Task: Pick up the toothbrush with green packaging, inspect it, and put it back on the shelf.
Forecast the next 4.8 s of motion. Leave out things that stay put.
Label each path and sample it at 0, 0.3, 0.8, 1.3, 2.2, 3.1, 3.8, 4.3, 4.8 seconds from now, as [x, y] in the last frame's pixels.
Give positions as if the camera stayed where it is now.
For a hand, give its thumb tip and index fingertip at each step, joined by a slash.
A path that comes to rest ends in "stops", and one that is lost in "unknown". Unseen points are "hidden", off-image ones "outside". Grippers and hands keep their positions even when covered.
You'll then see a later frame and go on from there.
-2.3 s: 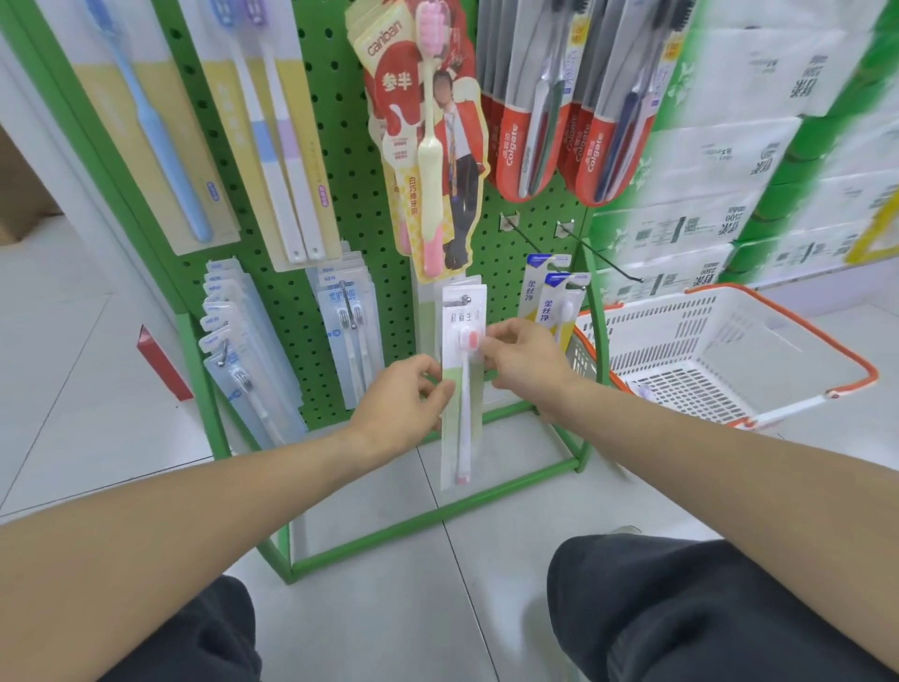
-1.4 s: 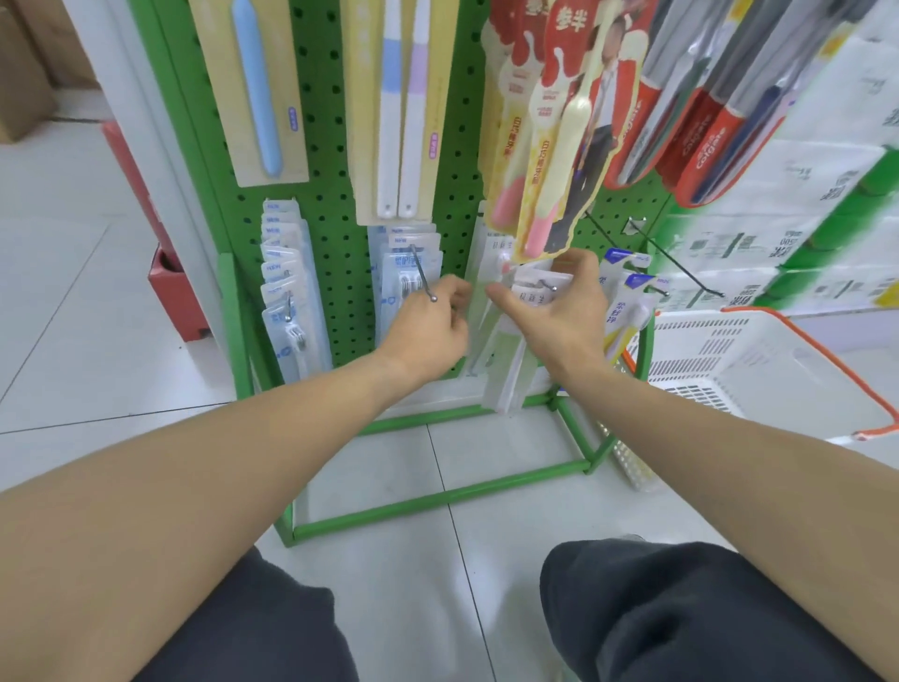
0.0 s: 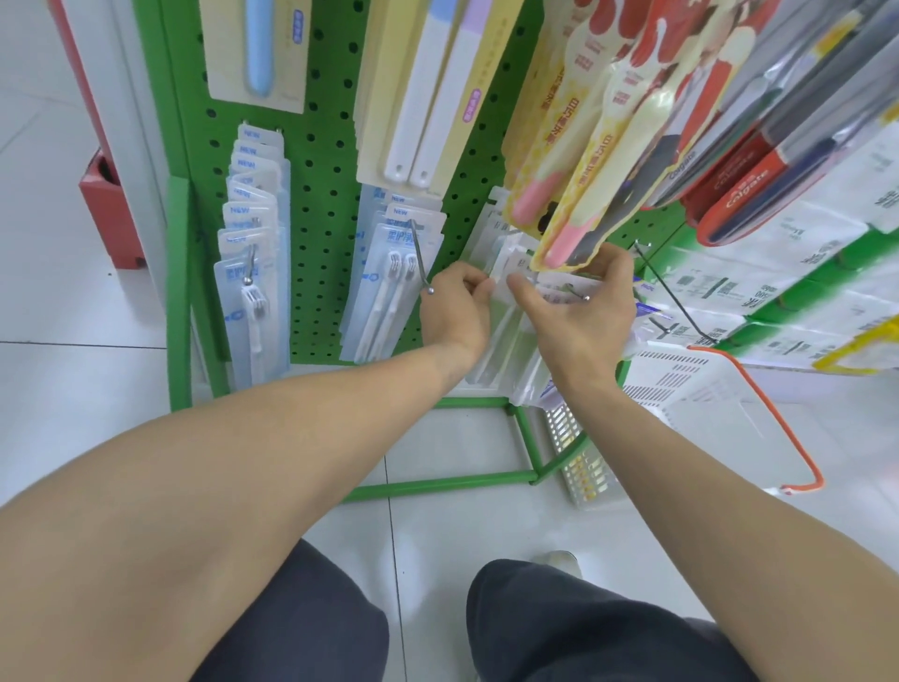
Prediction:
pale pink toothbrush in green-white pack: [537, 345] [508, 347] [520, 348] [528, 357] [527, 360] [560, 362] stops
coral-pink toothbrush in green-white pack: hidden hidden [478, 313] [479, 315] [432, 362] [376, 512] [407, 524] [428, 506] [449, 440]
left hand: [483, 280]/[490, 285] [476, 282]/[478, 287] [473, 288]/[480, 284] [475, 287]/[476, 287] [431, 325]/[440, 328] [397, 462]/[395, 459] [435, 379]/[428, 397] [433, 406]/[449, 378] [452, 413]/[461, 395]
right hand: [515, 277]/[578, 256] [495, 266]/[564, 252] [510, 269]/[573, 256] [515, 269]/[573, 254] [493, 273]/[565, 259] [504, 425]/[502, 428] [449, 393]/[451, 377] [467, 423]/[464, 356] [480, 402]/[490, 374]

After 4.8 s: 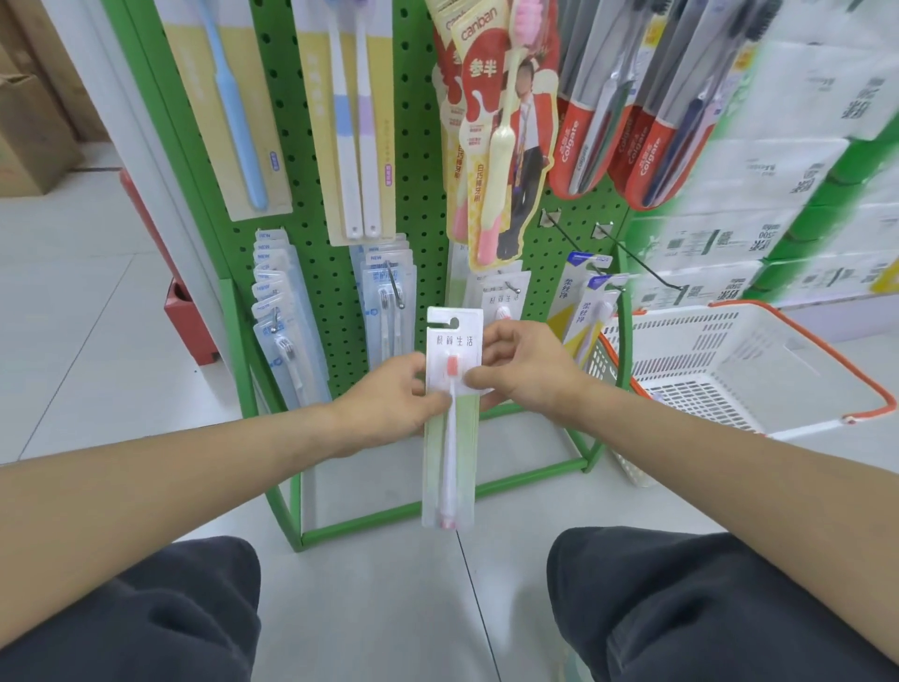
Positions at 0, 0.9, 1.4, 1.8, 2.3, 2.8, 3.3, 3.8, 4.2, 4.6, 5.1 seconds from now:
coral-pink toothbrush in green-white pack: [451, 419] [467, 415] [461, 395] [453, 399] [428, 403] [420, 422] [427, 447] [430, 466] [402, 484] [463, 392] [465, 381]
left hand: [447, 397]/[454, 382] [470, 477]/[479, 447] [447, 507]/[469, 470] [446, 497]/[457, 443] [405, 502]/[413, 493] [407, 459]/[421, 455] [409, 482]/[430, 466] [432, 506]/[431, 487] [465, 409]/[436, 438] [462, 394]/[459, 399] [481, 333]/[490, 325]
right hand: [469, 384]/[470, 360] [452, 381]/[453, 397] [464, 421]/[447, 394] [469, 451]/[449, 431] [414, 468]/[417, 398] [411, 394]/[419, 405] [469, 337]/[479, 370] [479, 397]/[498, 373] [465, 410]/[459, 411] [479, 361]/[472, 376] [514, 327]/[515, 339]

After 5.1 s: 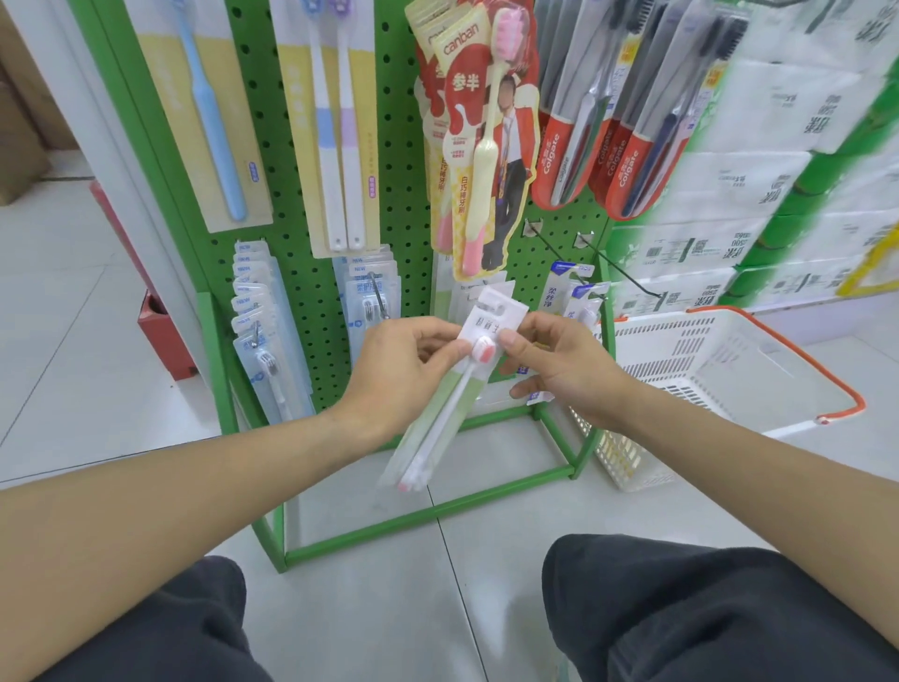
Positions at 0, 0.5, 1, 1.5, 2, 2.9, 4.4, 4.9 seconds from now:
coral-pink toothbrush in green-white pack: [452, 392] [468, 393] [484, 362] [479, 358] [482, 353] [478, 353] [450, 330] [450, 330]
blue toothbrush in green-white pack: hidden hidden hidden hidden hidden [434, 376] [437, 513] [440, 498]
left hand: [468, 344]/[477, 336] [476, 334]/[484, 329] [443, 321]/[454, 325] [430, 304]/[436, 276] [447, 290]/[442, 285] [444, 310]/[457, 319] [427, 408]/[422, 427] [429, 382]/[433, 399]
right hand: [501, 337]/[502, 349] [508, 323]/[505, 340] [511, 311]/[519, 335] [507, 313]/[518, 332] [507, 313]/[519, 332] [506, 311]/[513, 330] [431, 383]/[442, 404] [452, 393]/[440, 378]

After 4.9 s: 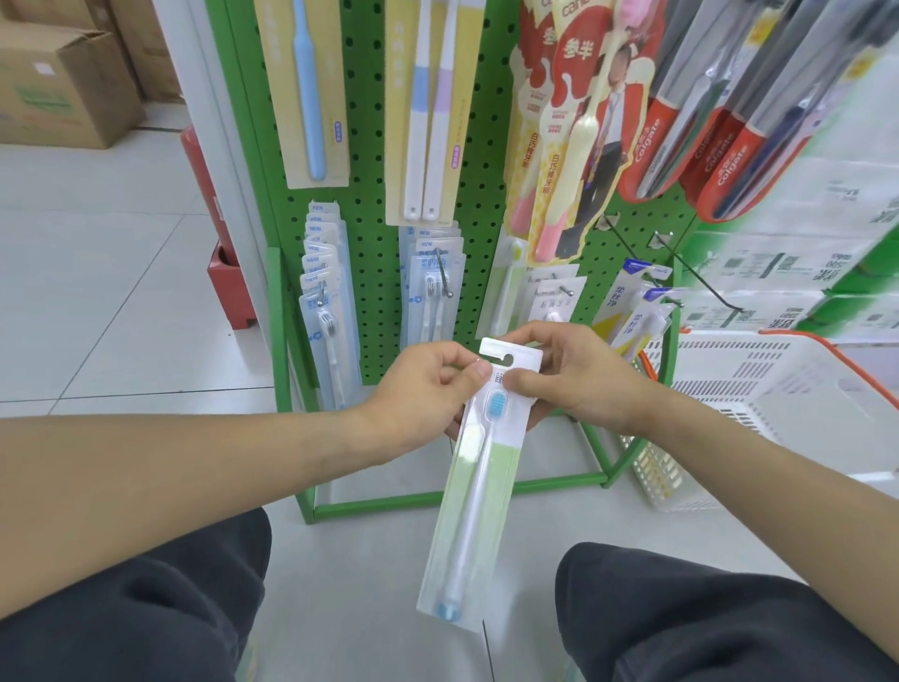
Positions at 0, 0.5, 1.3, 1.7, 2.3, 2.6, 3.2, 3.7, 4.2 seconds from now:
blue toothbrush in green-white pack: [479, 482] [463, 456] [453, 456] [446, 453] [440, 432] [456, 416] [465, 402] [470, 406] [449, 397]
left hand: [483, 365]/[484, 383] [465, 367]/[463, 391] [467, 400]/[468, 393] [456, 411]/[465, 415] [425, 433]/[451, 398] [442, 441]/[445, 472] [423, 509]/[452, 433] [444, 497]/[433, 417] [409, 491]/[413, 466]
right hand: [504, 379]/[494, 363] [487, 372]/[491, 321] [482, 407]/[490, 362] [462, 397]/[475, 362] [451, 431]/[470, 420] [467, 420]/[458, 406] [471, 401]/[473, 390] [470, 403]/[478, 394] [435, 403]/[456, 377]

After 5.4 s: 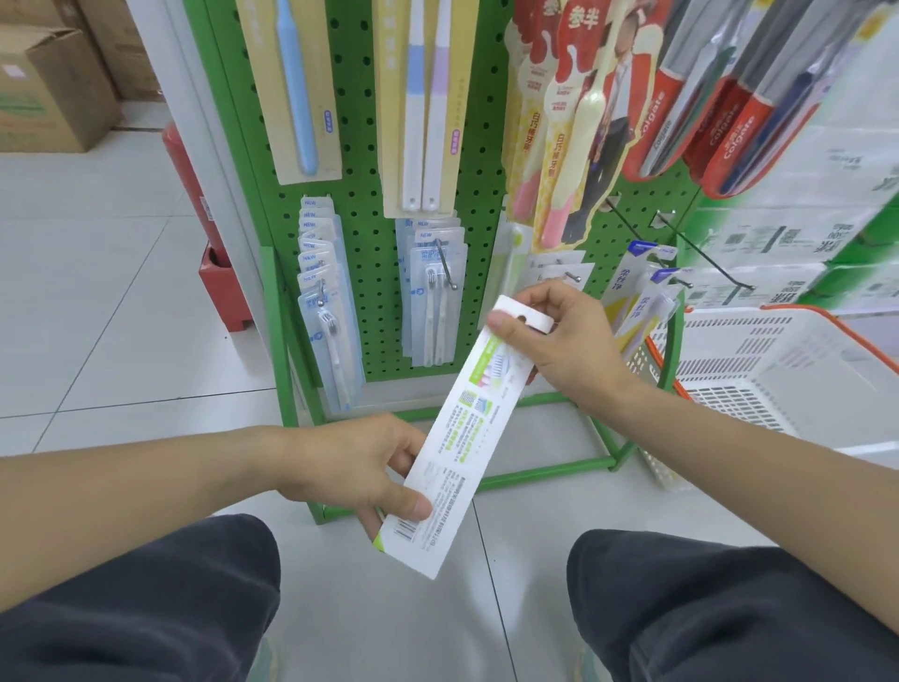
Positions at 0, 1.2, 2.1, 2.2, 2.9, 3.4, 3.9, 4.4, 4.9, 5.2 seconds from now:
blue toothbrush in green-white pack: [465, 436] [470, 396] [536, 373] [540, 375] [558, 333] [551, 323] stops
left hand: [428, 505]/[455, 482] [461, 430]/[486, 366] [519, 368]/[521, 371] [519, 378]/[520, 379] [482, 283]/[482, 272] [489, 281]/[485, 276] [491, 277]/[484, 279] [494, 278]/[489, 278] [487, 288]/[485, 291] [490, 299]/[495, 306]
right hand: [492, 320]/[514, 315] [477, 400]/[474, 364] [542, 317]/[561, 331] [539, 321]/[563, 337] [544, 313]/[589, 297] [536, 307]/[583, 292] [534, 310]/[574, 297] [532, 308]/[570, 300] [535, 309]/[571, 304] [535, 309]/[568, 308]

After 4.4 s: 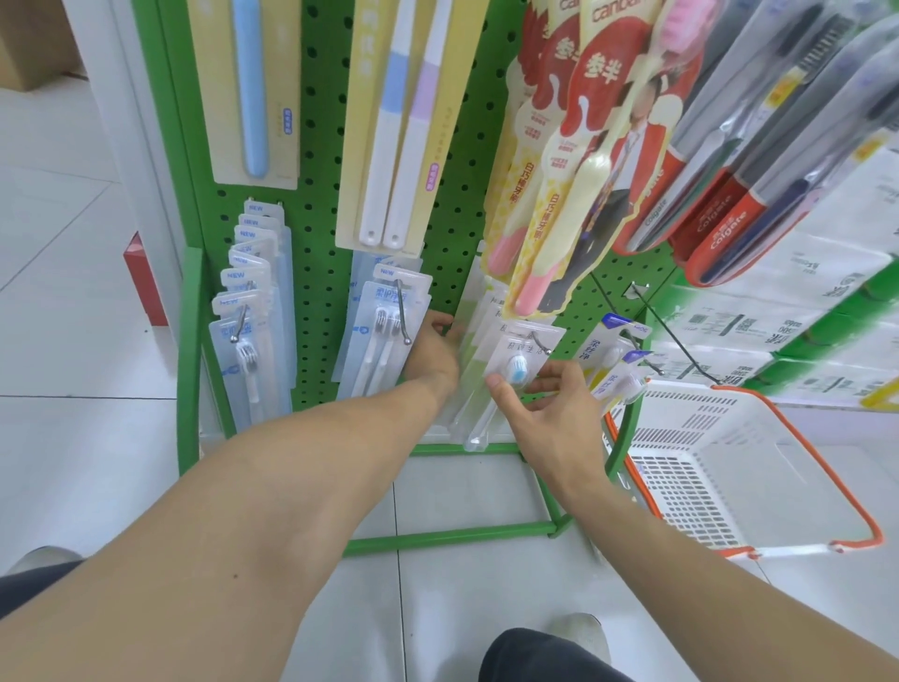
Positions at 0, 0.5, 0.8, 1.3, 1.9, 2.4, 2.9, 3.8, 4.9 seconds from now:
blue toothbrush in green-white pack: [507, 385] [516, 390] [518, 400] [525, 408] [514, 403] [511, 402] [506, 400] [513, 404] [513, 404]
yellow-green toothbrush in green-white pack: hidden hidden hidden [467, 316] [460, 314] [461, 320] [458, 349] [342, 532] [370, 543]
left hand: [457, 324]/[452, 323] [448, 334]/[446, 337] [449, 348]/[453, 356] [432, 341]/[452, 335] [418, 337]/[437, 291] [437, 330]/[449, 308] [436, 353]/[451, 347] [338, 500]/[345, 503] [386, 397]/[404, 412]
right hand: [493, 372]/[534, 368] [496, 373]/[536, 371] [497, 373]/[532, 376] [500, 370]/[535, 373] [493, 369]/[531, 373] [489, 368]/[525, 375] [487, 369]/[523, 377] [450, 488]/[470, 494] [401, 459]/[409, 391]

